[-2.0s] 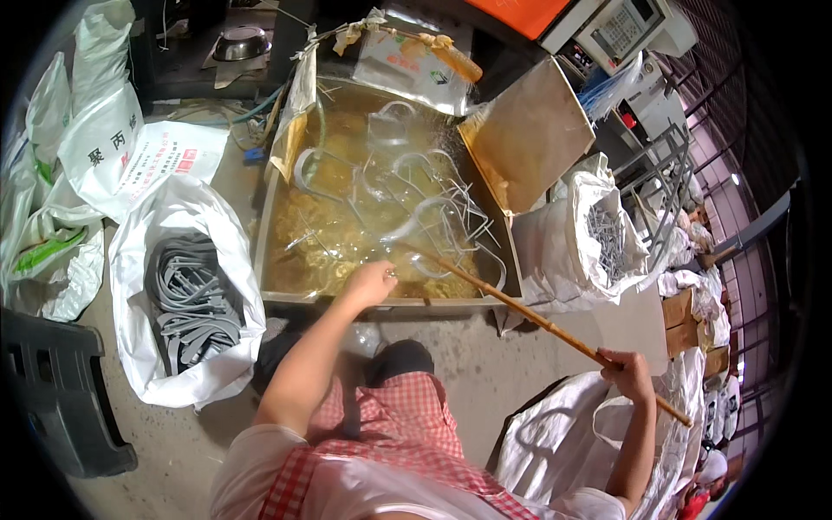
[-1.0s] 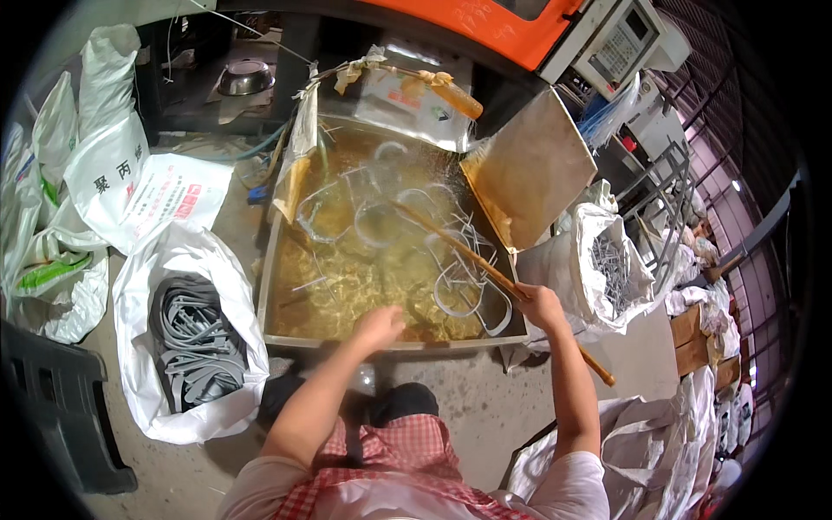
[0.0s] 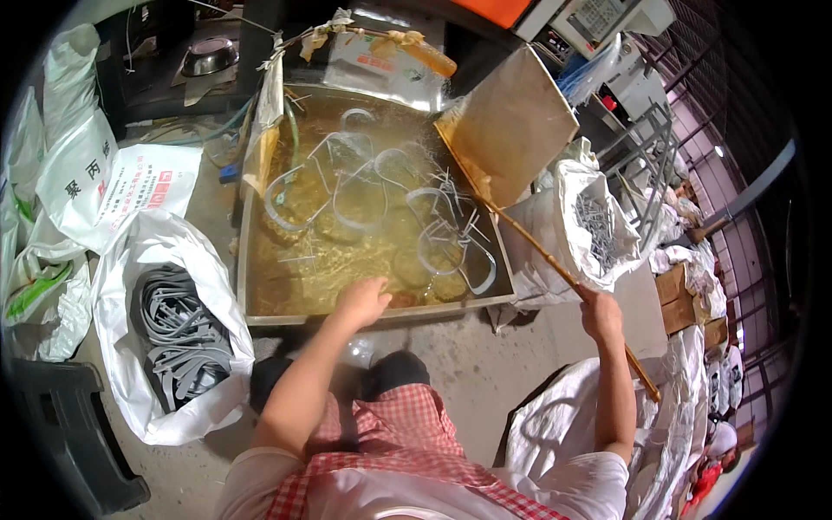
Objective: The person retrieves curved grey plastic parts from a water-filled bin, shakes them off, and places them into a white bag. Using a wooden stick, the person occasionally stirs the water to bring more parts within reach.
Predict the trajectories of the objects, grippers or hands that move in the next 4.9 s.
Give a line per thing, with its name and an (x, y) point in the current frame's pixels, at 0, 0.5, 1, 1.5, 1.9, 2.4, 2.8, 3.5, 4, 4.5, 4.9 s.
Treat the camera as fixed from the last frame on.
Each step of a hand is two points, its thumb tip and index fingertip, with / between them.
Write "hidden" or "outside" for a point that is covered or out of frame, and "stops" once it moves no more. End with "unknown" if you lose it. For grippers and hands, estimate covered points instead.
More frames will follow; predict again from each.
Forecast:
long wooden stick: (553, 264) (586, 337) (617, 280) (565, 269) (618, 311) (651, 291) (622, 290) (585, 278) (580, 285) stops
bunch of curved grey plastic parts: (452, 253) (443, 254) (412, 261) stops
left hand: (389, 297)/(385, 281) (388, 309)/(385, 292) (387, 308)/(383, 291) (384, 308)/(382, 291) (388, 311)/(385, 293) (386, 312)/(384, 296) (382, 313)/(381, 304) (381, 312)/(378, 304) (369, 300)/(369, 282) (302, 232)/(296, 228) (288, 227)/(287, 222)
right hand: (583, 305)/(580, 285) (602, 352)/(594, 330) (672, 333)/(668, 304) (567, 274)/(553, 263) (668, 352)/(665, 324) (682, 427)/(691, 404) (634, 369)/(637, 351) (568, 313)/(583, 302) (462, 304)/(464, 298) (438, 293)/(442, 296) (443, 300)/(446, 305)

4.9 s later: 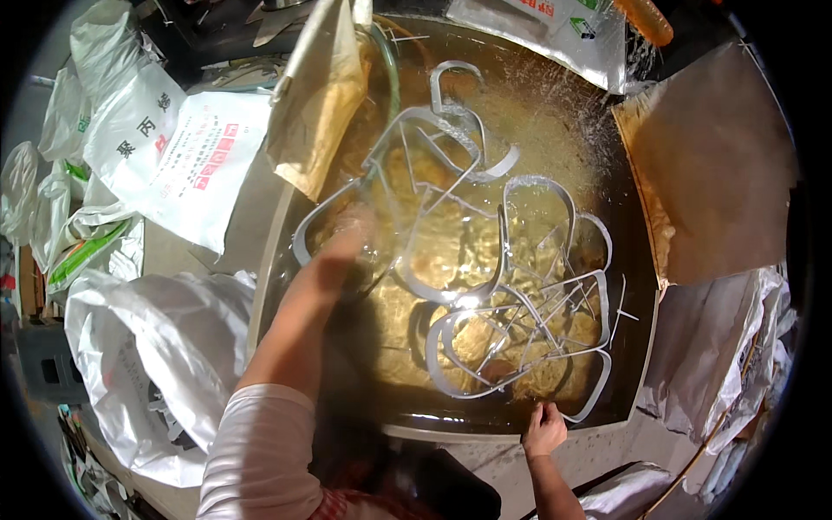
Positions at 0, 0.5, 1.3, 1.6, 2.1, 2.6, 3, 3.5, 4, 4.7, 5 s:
bunch of curved grey plastic parts: (514, 348) (514, 348) (514, 348) (514, 348) (519, 344) (468, 359) (458, 356) (449, 324) (407, 367) (352, 346) (346, 342)
left hand: (372, 222)/(372, 214) (362, 223)/(362, 217) (350, 243)/(347, 239) (394, 290)/(389, 285) (424, 370)/(419, 349) (421, 390)/(434, 373) (402, 389)/(404, 370) (415, 405)/(418, 366) (369, 339)/(433, 336) (337, 339)/(374, 341) (360, 351)/(383, 330)
right hand: (540, 405)/(541, 411) (541, 410)/(541, 410) (539, 406)/(539, 411) (524, 396)/(527, 392) (460, 363)/(463, 344) (512, 403)/(533, 378) (560, 353)/(538, 350) (603, 337)/(597, 324) (461, 415)/(453, 401) (534, 250)/(556, 242) (517, 257)/(523, 247)

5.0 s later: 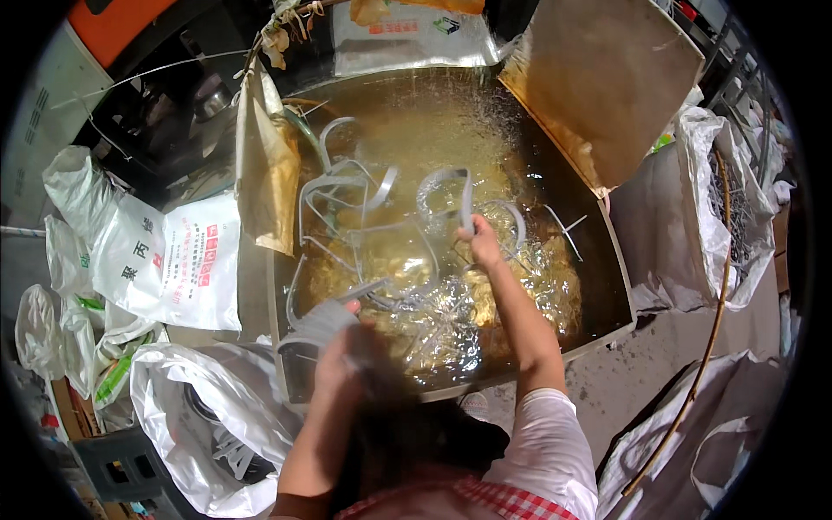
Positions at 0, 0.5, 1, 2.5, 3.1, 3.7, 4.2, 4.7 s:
bunch of curved grey plastic parts: (330, 328) (350, 320) (343, 323) (405, 353) (383, 230) (340, 213) (352, 219) (298, 237)
left hand: (338, 327)/(353, 312) (356, 335)/(366, 305) (372, 396)/(387, 353) (369, 394)/(423, 349) (362, 314)/(342, 289) (342, 307)/(335, 299) (359, 307)/(341, 290) (242, 403)/(186, 367)
right hand: (456, 232)/(459, 222) (444, 331)/(432, 322) (492, 215)/(486, 221) (390, 310)/(367, 294) (427, 264)/(436, 231) (441, 347)/(411, 316) (730, 208)/(766, 186) (338, 349)/(345, 302)

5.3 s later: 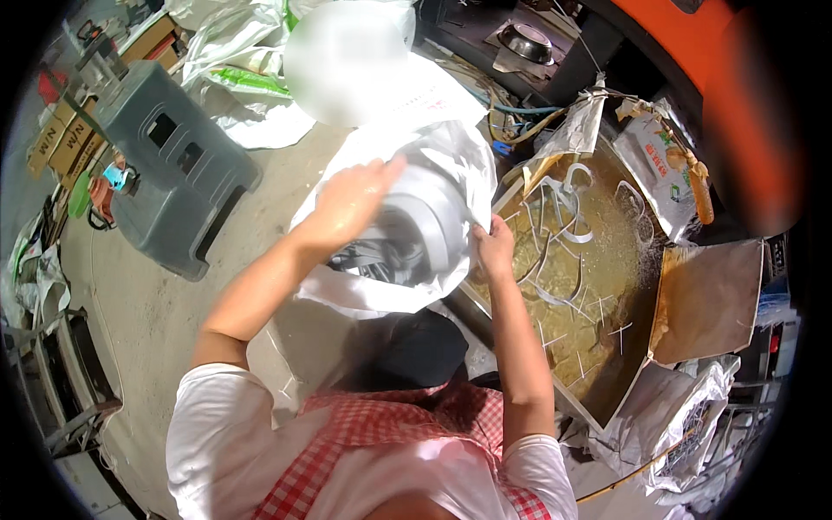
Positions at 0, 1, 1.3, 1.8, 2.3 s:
long wooden stick: (630, 474) (630, 474) (617, 480) (619, 503) (640, 361)
bunch of curved grey plastic parts: (422, 218) (403, 200) (428, 208) (428, 220) (435, 233)
left hand: (376, 190)/(396, 159) (400, 198)/(407, 174) (424, 232)/(431, 209) (434, 241)/(440, 219) (426, 265)/(435, 240)
right hand: (469, 228)/(476, 215) (619, 468)/(646, 473) (597, 484)/(597, 485) outside (587, 429)/(590, 428)

